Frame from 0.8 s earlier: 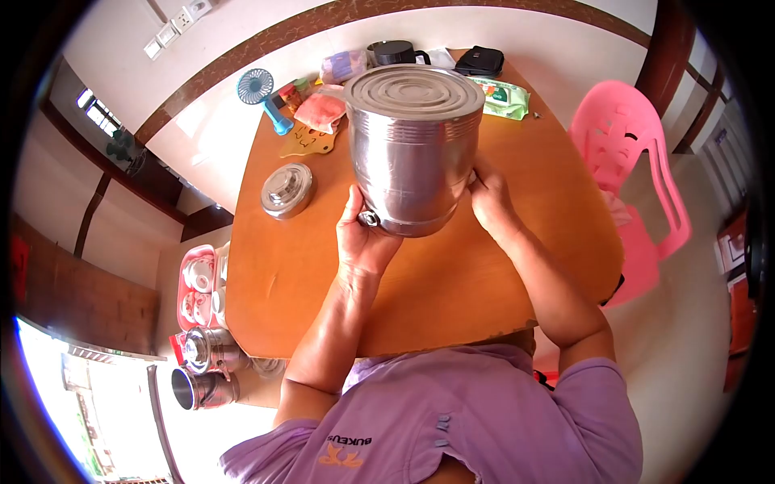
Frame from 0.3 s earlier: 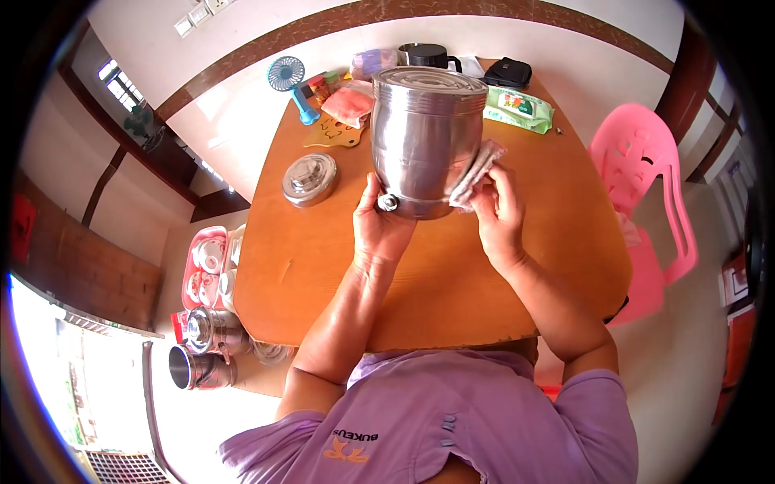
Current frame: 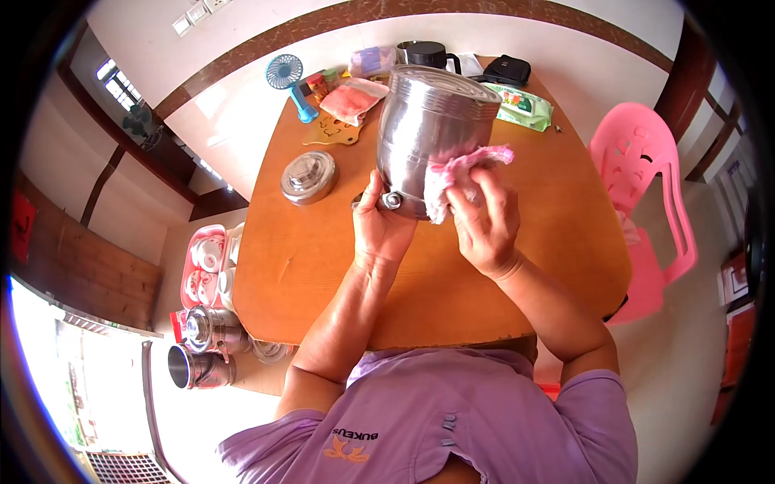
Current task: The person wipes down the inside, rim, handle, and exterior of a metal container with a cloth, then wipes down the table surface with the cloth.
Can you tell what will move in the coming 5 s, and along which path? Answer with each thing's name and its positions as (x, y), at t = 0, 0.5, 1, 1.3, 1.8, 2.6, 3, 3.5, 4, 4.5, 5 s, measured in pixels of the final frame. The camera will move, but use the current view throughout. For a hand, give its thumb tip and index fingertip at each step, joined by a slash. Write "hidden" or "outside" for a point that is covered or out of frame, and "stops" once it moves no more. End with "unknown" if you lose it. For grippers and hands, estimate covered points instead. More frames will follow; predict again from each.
large stainless steel container with handle: (434, 140) (447, 156) (448, 169) (464, 182) (478, 189) (446, 182) (312, 129) (354, 142) (391, 159) stops
pink and white cloth: (458, 177) (461, 160) (468, 156) (452, 162) (444, 168) (551, 185) (404, 216) (441, 122) (541, 144) (565, 157) (494, 283)
left hand: (370, 172)/(391, 158) (398, 184)/(396, 159) (429, 211)/(414, 189) (441, 222)/(429, 200) (450, 226)/(437, 195) (383, 190)/(378, 176) (254, 181)/(261, 168) (293, 171)/(291, 165) (340, 172)/(329, 166) (340, 169)/(328, 165) (338, 170)/(335, 167)
right hand: (460, 204)/(454, 185) (458, 204)/(455, 174) (469, 188)/(469, 151) (458, 189)/(454, 150) (447, 219)/(440, 173) (542, 152)/(529, 160) (410, 231)/(398, 218) (430, 142)/(431, 123) (544, 144)/(546, 136) (567, 162)/(570, 146) (493, 314)/(488, 287)

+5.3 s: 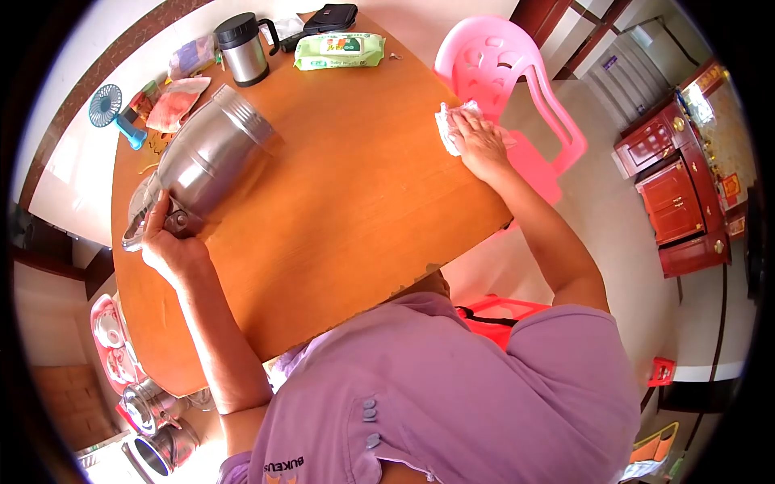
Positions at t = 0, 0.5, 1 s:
large stainless steel container with handle: (212, 155) (216, 160) (174, 169)
pink and white cloth: (455, 126) (432, 213) (402, 113)
left hand: (157, 193)/(155, 188) (162, 191)/(159, 189) (144, 207)/(139, 205)
right hand: (454, 137)/(455, 114) (441, 237)/(436, 205) (397, 123)/(397, 99)

